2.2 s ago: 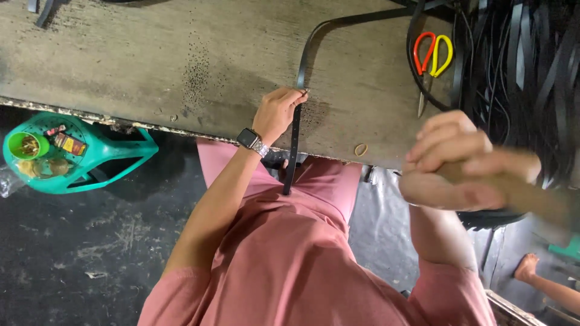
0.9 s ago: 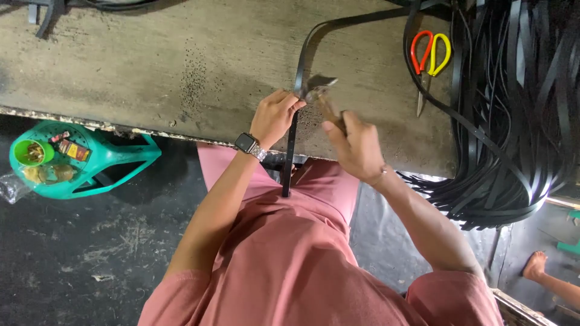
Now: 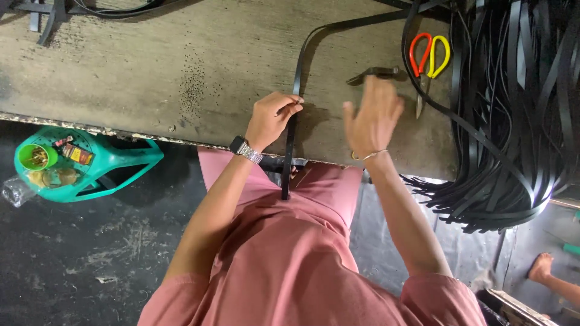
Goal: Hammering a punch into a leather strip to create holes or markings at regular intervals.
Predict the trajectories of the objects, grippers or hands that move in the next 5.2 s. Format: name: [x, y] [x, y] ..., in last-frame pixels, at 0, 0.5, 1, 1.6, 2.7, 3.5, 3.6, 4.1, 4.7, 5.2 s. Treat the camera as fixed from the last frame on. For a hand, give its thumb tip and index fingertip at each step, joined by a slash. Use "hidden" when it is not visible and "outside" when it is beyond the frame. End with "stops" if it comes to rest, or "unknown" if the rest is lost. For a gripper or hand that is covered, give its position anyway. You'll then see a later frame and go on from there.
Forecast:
wooden-handled hammer: [373, 80] [379, 95] [379, 95] [379, 95] [379, 95] [376, 87] [360, 89] [323, 98] [359, 94] [373, 92]
thin metal punch: [299, 101] [288, 84] [277, 85] [280, 87] [284, 88] [295, 96] stops
left hand: [303, 103]/[300, 102] [294, 81]/[294, 89] [278, 80]/[281, 82] [283, 86]/[286, 87] [287, 89]/[290, 94] [288, 98]/[295, 101] [289, 98]/[294, 102] [293, 100]/[295, 101] stops
right hand: [348, 104]/[367, 79] [287, 118]/[295, 96] [285, 138]/[291, 102] [288, 124]/[295, 91] [289, 125]/[294, 92] [367, 102]/[383, 95] [357, 104]/[370, 98] [321, 118]/[340, 117] [354, 109]/[370, 104] [297, 110]/[300, 84]

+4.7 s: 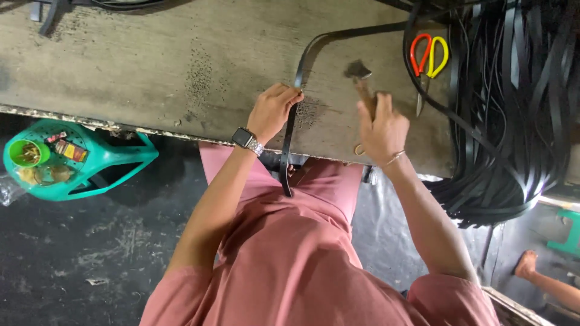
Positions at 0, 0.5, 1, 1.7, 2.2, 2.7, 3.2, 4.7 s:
wooden-handled hammer: [364, 91] [377, 90] [377, 90] [377, 90] [377, 90] [377, 90] [374, 89] [385, 92]
thin metal punch: [301, 91] [300, 92] [274, 75] [292, 89] [294, 91] [294, 94] [298, 100] [302, 104]
black leather strip: [316, 38] [319, 36] [322, 45] [318, 53] stops
left hand: [300, 95]/[300, 96] [301, 97]/[301, 96] [273, 71]/[280, 75] [295, 88]/[298, 95] [300, 92]/[298, 98] [300, 98]/[297, 105] [293, 100]/[298, 108] [303, 107]/[300, 106]
right hand: [359, 106]/[374, 101] [302, 105]/[306, 80] [287, 117]/[293, 87] [287, 134]/[297, 91] [289, 135]/[296, 89] [289, 135]/[296, 90] [364, 105]/[384, 92] [376, 102]/[391, 102]

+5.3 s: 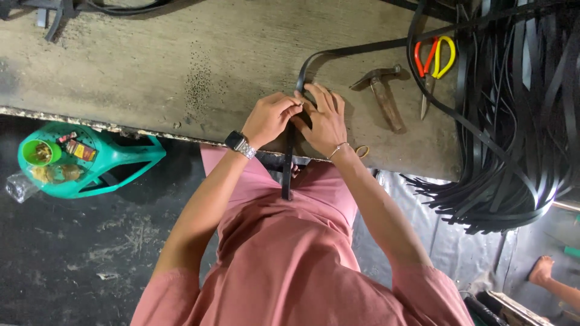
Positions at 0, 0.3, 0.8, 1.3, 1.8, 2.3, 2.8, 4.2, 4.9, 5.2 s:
wooden-handled hammer: [383, 95] [383, 95] [383, 95] [383, 95] [383, 95] [380, 91] [363, 101] stops
thin metal punch: [298, 102] [290, 91] [289, 85] [291, 85] [294, 84] [300, 90] [303, 91] [293, 88] [248, 80] [248, 80]
left hand: [300, 106]/[298, 107] [291, 86]/[294, 100] [294, 82]/[291, 83] [293, 82]/[295, 84] [296, 87]/[298, 89] [300, 94]/[302, 93] [301, 96]/[299, 98] [295, 85]/[295, 88] [266, 106]/[264, 108] [281, 134]/[290, 130]
right hand: [293, 118]/[296, 95] [291, 119]/[296, 99] [289, 122]/[300, 84] [288, 122]/[298, 84] [288, 123]/[299, 84] [369, 102]/[389, 88] [344, 117]/[360, 113] [291, 114]/[301, 95] [291, 133]/[292, 128] [285, 129]/[287, 116]

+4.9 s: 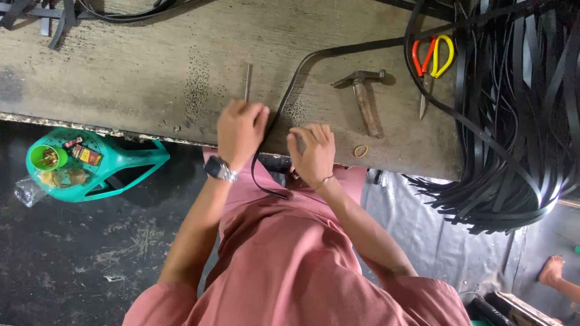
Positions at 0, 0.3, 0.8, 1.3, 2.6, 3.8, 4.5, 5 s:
black leather strip: [314, 54] [313, 52] [329, 52] [297, 47] outside hidden hidden hidden
black leather strip: [408, 51] [408, 51] [408, 51] [408, 51] [408, 51] [388, 70] [369, 50] [327, 63]
left hand: [266, 109]/[264, 111] [281, 137]/[290, 132] [290, 122]/[299, 121] [277, 55]/[284, 53] outside/[240, 7] [430, 164]/[409, 170] [393, 113]/[400, 119] [335, 98]/[345, 103]
right hand: [291, 135]/[292, 131] [285, 132]/[287, 119] [308, 130]/[302, 118] [342, 129]/[335, 128] outside [555, 172]/[543, 169] [400, 140]/[390, 136] [345, 132]/[335, 127]

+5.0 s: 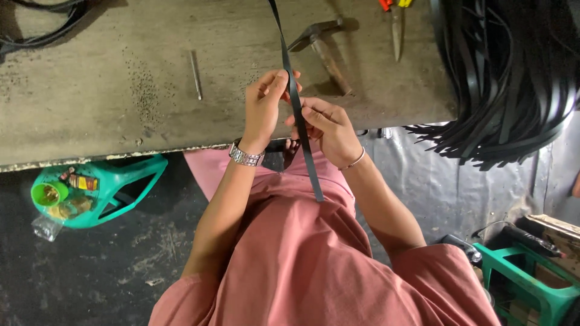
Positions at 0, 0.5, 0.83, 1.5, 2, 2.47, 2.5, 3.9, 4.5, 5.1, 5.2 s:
black leather strip: [279, 27] [239, 26] [238, 26] [240, 23] [249, 23] [272, 6] [278, 5] [151, 137] [127, 284] [149, 282] [139, 281]
left hand: [284, 72]/[298, 74] [251, 72]/[259, 65] [254, 73]/[258, 63] [257, 80]/[259, 68] [270, 86]/[270, 67] [326, 101]/[329, 91] [330, 103]/[334, 96] [164, 232]/[173, 219] [134, 293]/[133, 284] [172, 300]/[170, 296] [169, 298]/[169, 295]
right hand: [304, 108]/[293, 104] [281, 101]/[277, 95] [281, 105]/[272, 95] [280, 106]/[273, 94] [276, 110]/[277, 96] [332, 118]/[328, 105] [337, 116]/[331, 108] [190, 196]/[187, 192] [112, 264]/[105, 269] [154, 230]/[155, 229] [156, 220]/[157, 219]

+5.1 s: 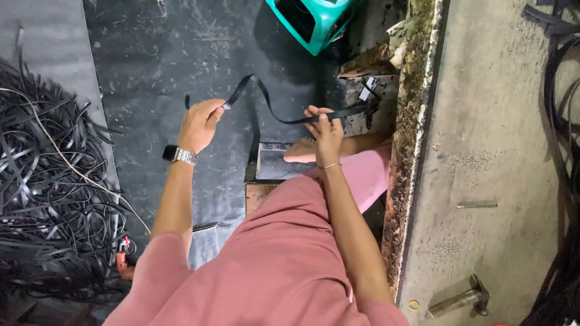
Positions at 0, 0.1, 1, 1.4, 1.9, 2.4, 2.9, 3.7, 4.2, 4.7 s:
black leather strip: [272, 110] [272, 96] [259, 82] stops
black leather strip: hidden hidden hidden hidden hidden hidden outside [561, 323] [563, 284] [557, 287]
left hand: [222, 109]/[226, 107] [223, 104]/[226, 103] [227, 105]/[234, 99] [344, 161]/[356, 160] outside outside outside [502, 292]/[480, 285] [461, 271]/[444, 263] [461, 281]/[450, 267]
right hand: [323, 115]/[320, 112] [329, 113]/[326, 111] [341, 129]/[340, 128] [366, 192]/[366, 181] outside outside outside [518, 317]/[520, 304] [503, 269]/[518, 261] [497, 274]/[520, 270]

